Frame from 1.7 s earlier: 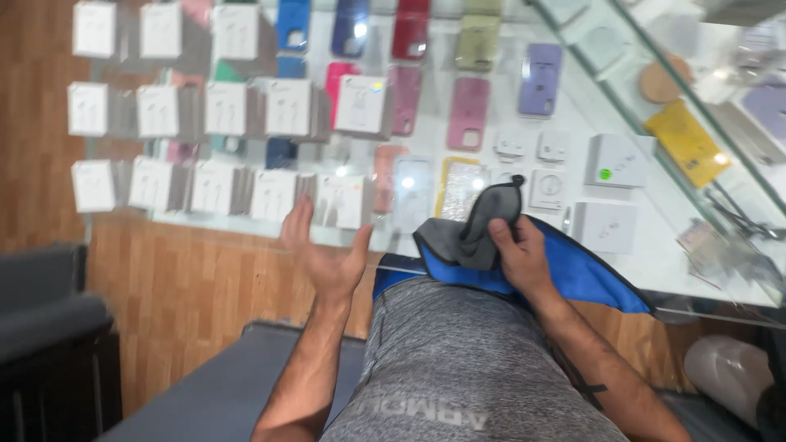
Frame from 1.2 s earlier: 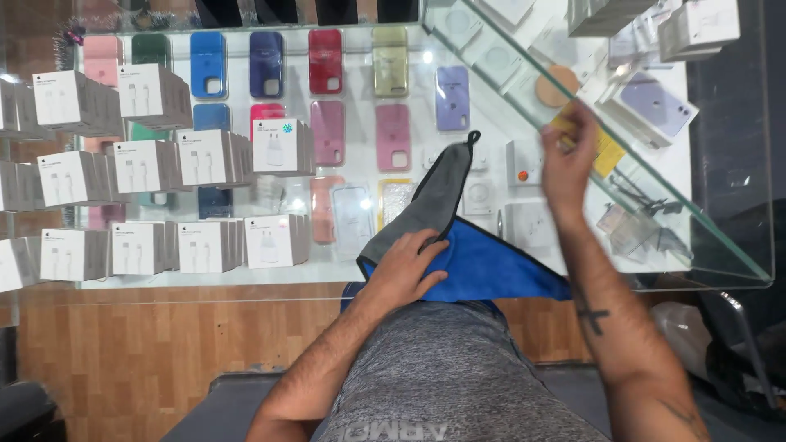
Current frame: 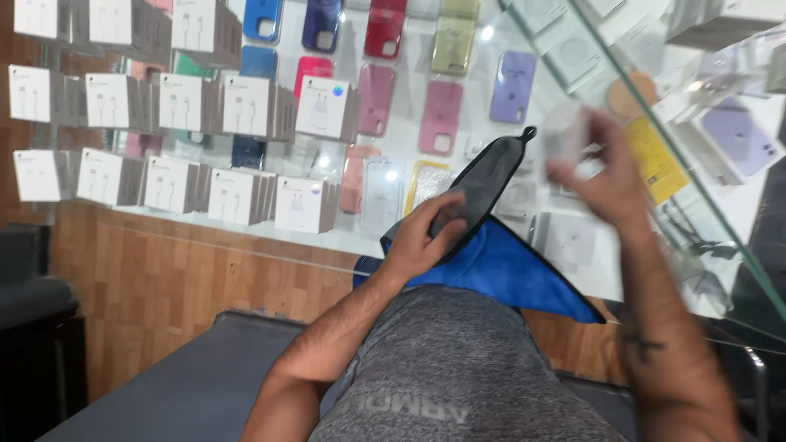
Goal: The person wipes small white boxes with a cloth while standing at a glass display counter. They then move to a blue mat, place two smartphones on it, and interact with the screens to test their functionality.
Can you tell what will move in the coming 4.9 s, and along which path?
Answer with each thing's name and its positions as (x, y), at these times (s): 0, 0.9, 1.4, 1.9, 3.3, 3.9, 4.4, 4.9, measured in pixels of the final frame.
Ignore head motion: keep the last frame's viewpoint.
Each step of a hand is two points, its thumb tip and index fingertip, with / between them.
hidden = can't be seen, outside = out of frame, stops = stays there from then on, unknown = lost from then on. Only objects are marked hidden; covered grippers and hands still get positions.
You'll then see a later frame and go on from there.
blue and grey cleaning cloth: (489, 239) (463, 262) (480, 291) (469, 299) (483, 250) (494, 268) (482, 254) (502, 261)
small white charger box: (565, 135) (404, 203) (418, 232) (418, 251) (451, 201) (454, 180) (423, 145) (421, 128)
left hand: (462, 223)/(463, 196) (367, 182)/(408, 154) (397, 202)/(437, 184) (406, 212)/(446, 201) (459, 224)/(446, 198) (459, 203)/(443, 180) (415, 126)/(408, 115) (434, 149)/(415, 118)
right hand: (550, 167)/(585, 113) (495, 214)/(497, 220) (430, 233)/(422, 207) (425, 237)/(419, 222) (515, 187)/(514, 175) (457, 218)/(455, 226) (538, 217)/(528, 209) (547, 220)/(542, 210)

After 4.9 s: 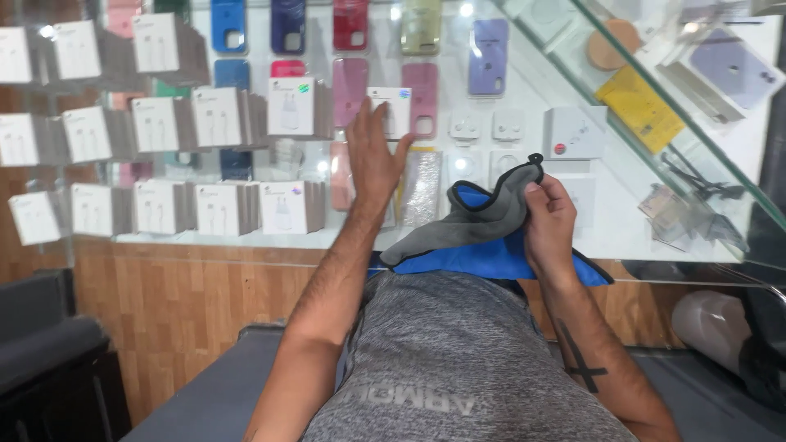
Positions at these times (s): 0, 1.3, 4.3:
blue and grey cleaning cloth: (486, 233) (483, 235) (463, 220)
small white charger box: hidden outside (406, 191)
left hand: (409, 133)/(384, 104) (424, 209)/(426, 199) (394, 192)/(401, 167)
right hand: (532, 185)/(526, 176) (619, 1)/outside (481, 175)/(498, 190)

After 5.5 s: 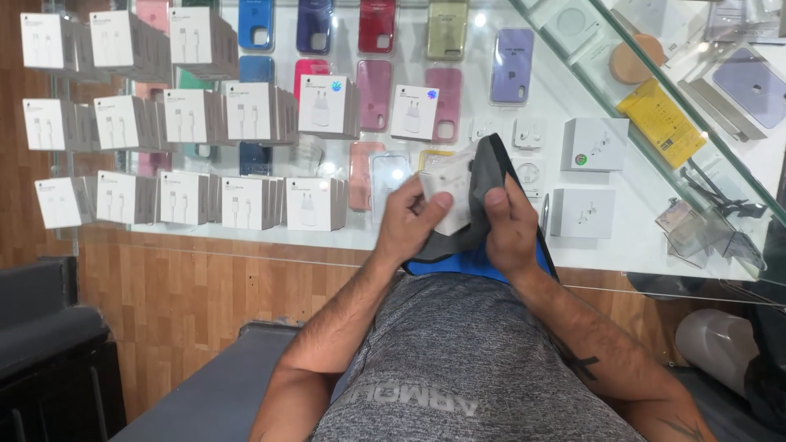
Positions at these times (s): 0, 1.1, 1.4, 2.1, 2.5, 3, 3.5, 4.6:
small white charger box: (447, 190) (466, 176) (451, 181) (453, 199) (415, 189) (407, 169) stops
left hand: (450, 193)/(452, 179) (460, 198)/(441, 172) (451, 197)/(437, 165) (456, 218)/(437, 179) (407, 212)/(385, 189) (400, 189)/(369, 152) (710, 436)/(721, 413) outside
right hand: (499, 192)/(487, 161) (509, 184)/(491, 174) (540, 181)/(573, 151) (473, 202)/(480, 168) (452, 208)/(468, 155) (555, 266)/(562, 243) (600, 347)/(591, 342) outside/(785, 341)

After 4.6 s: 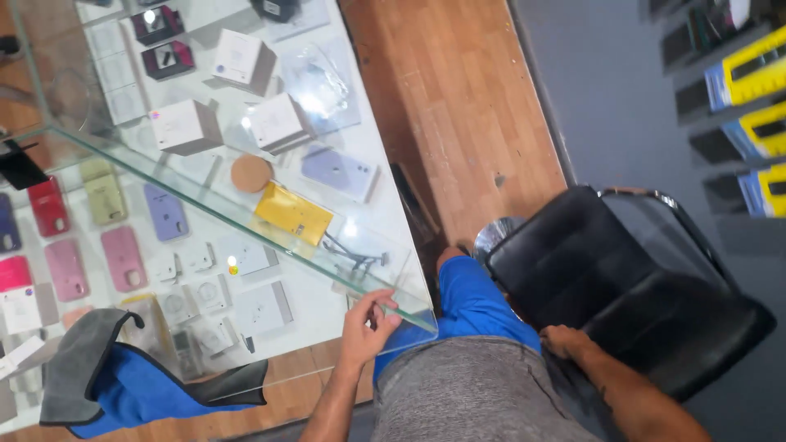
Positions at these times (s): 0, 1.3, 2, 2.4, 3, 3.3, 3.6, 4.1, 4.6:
left hand: (402, 314)/(391, 292) outside outside outside outside outside outside outside outside
right hand: (540, 339)/(537, 334) (522, 59)/(523, 63) outside outside outside outside outside outside outside

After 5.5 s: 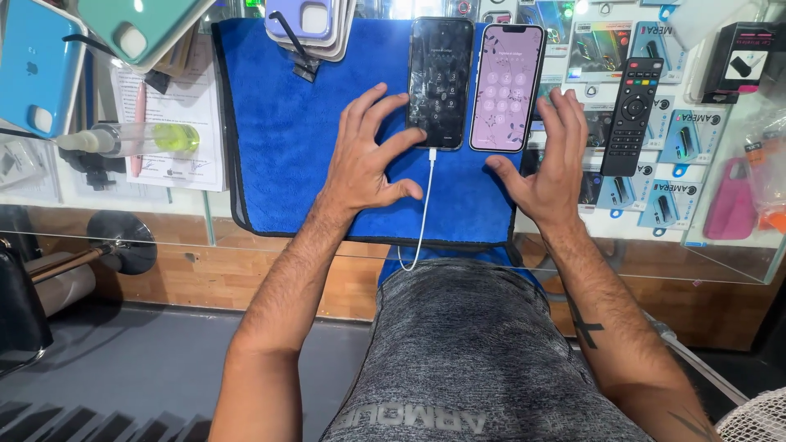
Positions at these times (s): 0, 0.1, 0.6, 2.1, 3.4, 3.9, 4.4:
left hand: (423, 202)/(426, 134) (418, 187)/(412, 109) (385, 168)/(388, 99) (406, 152)/(400, 89) (414, 154)/(397, 84) (417, 151)/(399, 87) (399, 148)/(389, 102)
right hand: (486, 157)/(540, 98) (486, 156)/(539, 96) (484, 156)/(534, 97) (474, 158)/(538, 96) (423, 168)/(436, 167) (427, 163)/(434, 157) (415, 191)/(433, 169)

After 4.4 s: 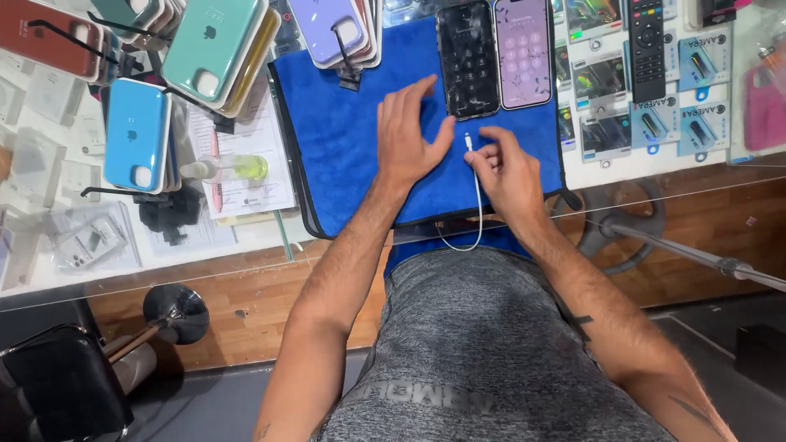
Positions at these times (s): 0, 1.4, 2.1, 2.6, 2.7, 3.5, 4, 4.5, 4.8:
black smartphone: (468, 59) (468, 68) (470, 78) (443, 46) (437, 40) (439, 60) stops
smartphone with pink screen: (523, 50) (526, 53) (580, 77) (541, 110) (527, 100) (496, 61) stops
white charging cable: (479, 203) (479, 202) (479, 202) (479, 202) (479, 202) (479, 202) (479, 202) (479, 214) (479, 227)
left hand: (449, 118)/(435, 78) (431, 56)/outside (460, 69)/(497, 57) (466, 79)/(417, 45) (465, 70)/(409, 51) (455, 80)/(401, 50) (420, 130)/(411, 126) (449, 152)/(443, 135) (453, 165)/(455, 158)
right hand: (469, 156)/(480, 132) (517, 114)/(568, 37) (581, 117)/(625, 45) (590, 125)/(540, 66) (574, 96)/(508, 66) outside/(484, 20) (517, 140)/(525, 117) (464, 171)/(471, 173) (461, 174)/(464, 175)

